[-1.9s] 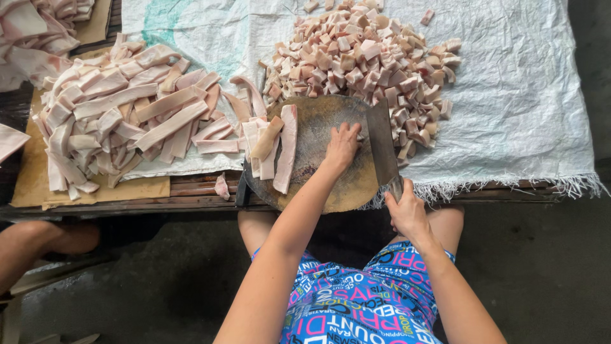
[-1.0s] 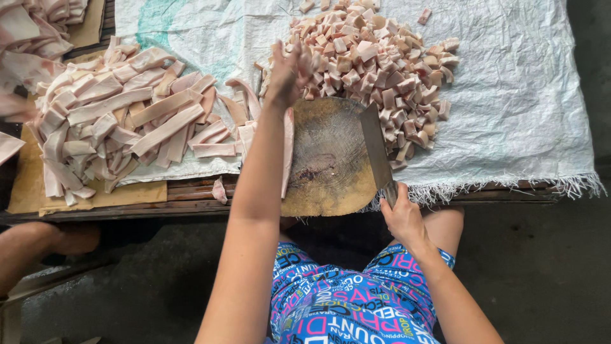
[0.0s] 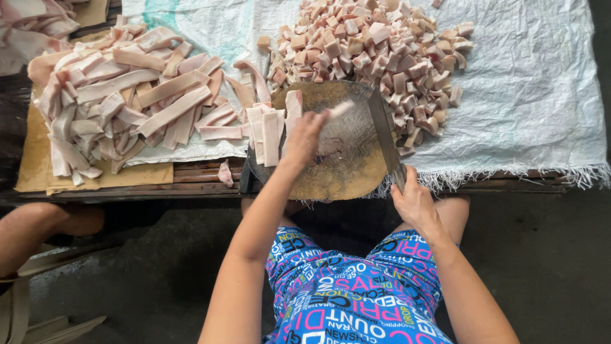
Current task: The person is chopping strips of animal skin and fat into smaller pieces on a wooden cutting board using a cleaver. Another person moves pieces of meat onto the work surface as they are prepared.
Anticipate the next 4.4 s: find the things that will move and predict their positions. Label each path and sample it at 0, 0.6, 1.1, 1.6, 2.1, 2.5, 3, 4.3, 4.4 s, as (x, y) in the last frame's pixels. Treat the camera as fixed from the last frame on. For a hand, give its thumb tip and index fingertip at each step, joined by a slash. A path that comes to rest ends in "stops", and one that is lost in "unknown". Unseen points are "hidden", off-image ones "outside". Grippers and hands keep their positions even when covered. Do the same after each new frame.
metal cleaver: (386, 139) (366, 153) (361, 143) (359, 130) (354, 153) (350, 145) (349, 135) (330, 125) (330, 125)
short tan strip of pork skin: (329, 115) (344, 132) (343, 130) (337, 138) (334, 138) (332, 137) (327, 143) (328, 138) (329, 138)
left hand: (322, 125)/(329, 110) (344, 133)/(345, 126) (343, 129)/(344, 129) (333, 139)/(325, 119) (335, 142)/(333, 132) (331, 137)/(333, 135) (307, 137)/(305, 119) (328, 139)/(332, 133) (328, 142)/(327, 130)
right hand: (393, 185)/(404, 165) (382, 195)/(392, 177) (378, 181)/(389, 166) (371, 166)/(380, 149) (371, 198)/(380, 181) (366, 183)/(376, 170) (363, 172)/(369, 158) (346, 164)/(355, 149) (346, 165)/(356, 144)

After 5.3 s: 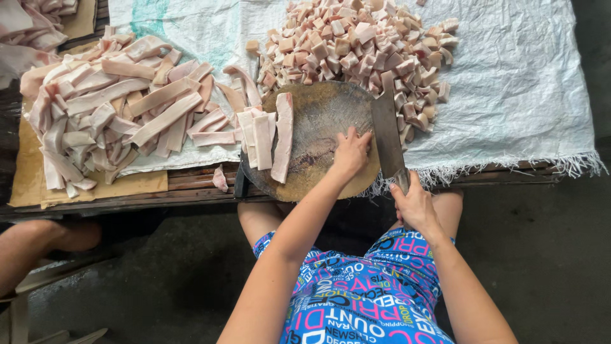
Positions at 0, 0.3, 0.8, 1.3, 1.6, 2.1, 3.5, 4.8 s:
metal cleaver: (389, 137) (383, 141) (378, 144) (380, 133) (380, 139) (377, 140) (370, 146) (365, 136)
long pink strip of pork skin: (284, 138) (284, 138) (284, 138) (283, 128) (285, 127) (289, 125) (314, 136) (316, 137)
handful of pork fat cubes: (363, 140) (342, 133) (286, 31) hidden hidden hidden hidden hidden
left hand: (367, 150)/(371, 135) (348, 133)/(350, 131) (289, 39)/(290, 21) (287, 134)/(283, 131) (300, 138)/(280, 132) (300, 137)/(279, 119) (351, 125)/(350, 120) (334, 135)/(334, 125)
right hand: (391, 185)/(400, 176) (390, 187)/(400, 177) (386, 186)/(398, 171) (389, 179)/(401, 164) (387, 182)/(400, 167) (386, 182)/(399, 167) (380, 188)/(395, 176) (380, 174)/(391, 159)

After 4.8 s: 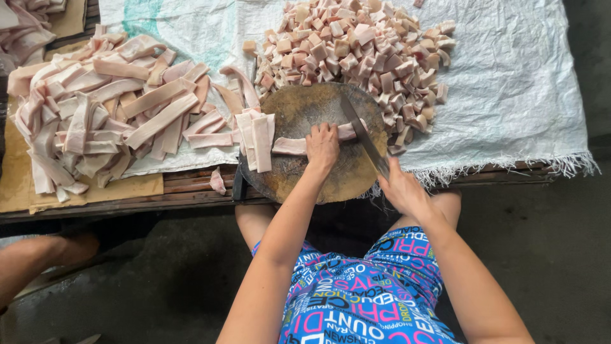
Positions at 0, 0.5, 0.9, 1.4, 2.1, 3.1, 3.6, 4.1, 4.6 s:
metal cleaver: (365, 139) (363, 136) (357, 152) (337, 118) (355, 136) (335, 115) (342, 136) (341, 150) (322, 124)
long pink strip of pork skin: (317, 140) (319, 140) (310, 145) (305, 147) (319, 147) (313, 148) (314, 151) (310, 153) (308, 152)
left hand: (333, 137)/(333, 128) (339, 140)/(336, 127) (337, 136)/(337, 130) (334, 133)/(338, 128) (334, 145)/(334, 130) (336, 131)/(334, 133) (329, 147)/(327, 134) (327, 142)/(327, 140) (322, 144)/(326, 139)
right hand: (380, 177)/(391, 161) (378, 180)/(388, 162) (375, 195)/(385, 180) (355, 157)/(366, 144) (372, 178)/(380, 162) (353, 158)/(364, 142) (359, 176)/(367, 159) (362, 192)/(371, 177) (343, 167)/(351, 151)

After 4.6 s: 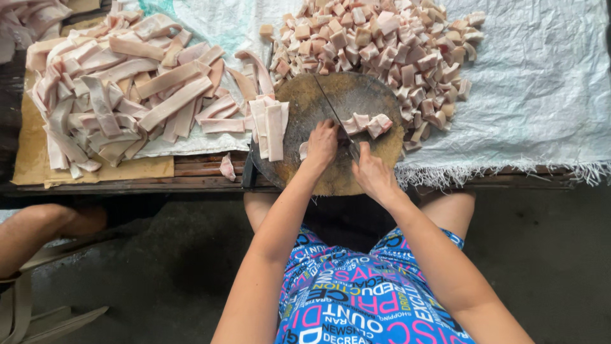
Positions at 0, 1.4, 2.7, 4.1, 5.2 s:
metal cleaver: (336, 117) (365, 151) (363, 143) (360, 135) (333, 122)
long pink strip of pork skin: (320, 144) (338, 132) (340, 132) (335, 132) (331, 139)
left hand: (334, 137)/(338, 132) (340, 122)/(341, 123) (343, 138)/(341, 124) (336, 141)/(331, 124) (331, 133)/(331, 131)
right hand: (355, 162)/(363, 146) (381, 194)/(393, 182) (380, 186)/(390, 172) (376, 174)/(387, 162) (351, 162)/(363, 150)

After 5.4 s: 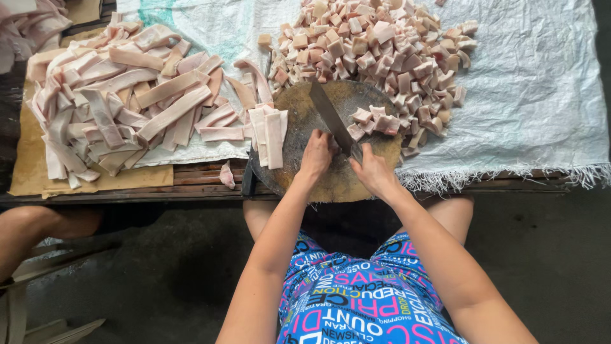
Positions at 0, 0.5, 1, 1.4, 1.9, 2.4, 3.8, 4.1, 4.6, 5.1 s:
metal cleaver: (334, 122) (401, 121) (403, 124) (400, 87) (412, 36) (388, 128) (377, 152) (373, 142) (365, 113) (368, 140)
long pink strip of pork skin: (330, 144) (343, 139) hidden hidden hidden hidden hidden hidden hidden hidden
pale flat strip of pork skin: (274, 140) (274, 140) (274, 140) (274, 140) (274, 140) (274, 141) (347, 132) (347, 133) (343, 135) (348, 131)
bunch of pink pork fat cubes: (373, 122) (373, 122) (383, 103) (390, 35) (374, 46) hidden hidden hidden hidden hidden
left hand: (334, 148)/(332, 137) (345, 138)/(340, 117) (386, 127)/(365, 89) (382, 73)/(369, 37) (348, 35)/(350, 9) (274, 134)/(262, 128) (354, 126)/(354, 123) (353, 126)/(355, 125) (352, 147)/(354, 122) (347, 139)/(350, 124)
right hand: (353, 160)/(364, 150) (403, 167)/(414, 156) (398, 169)/(404, 165) (394, 131)/(401, 129) (406, 84)/(417, 78) (395, 172)/(405, 160) (388, 192)/(400, 181) (386, 183)/(399, 173) (378, 150)/(391, 140) (383, 180)/(392, 167)

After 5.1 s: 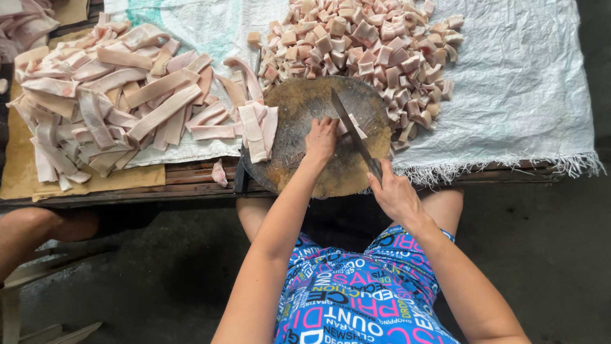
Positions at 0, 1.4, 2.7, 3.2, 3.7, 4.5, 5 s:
metal cleaver: (355, 136) (345, 121) (345, 105) (342, 142) (337, 131) (375, 118) (382, 125)
left hand: (336, 136)/(338, 122) (332, 143)/(327, 126) (324, 147)/(315, 124) (332, 141)/(330, 127) (326, 135)/(331, 126) (339, 140)/(335, 110) (360, 155)/(364, 133)
right hand: (370, 175)/(380, 162) (362, 162)/(370, 149) (356, 146)/(366, 135) (358, 184)/(367, 170) (351, 167)/(363, 157) (384, 164)/(391, 152) (387, 166)/(397, 159)

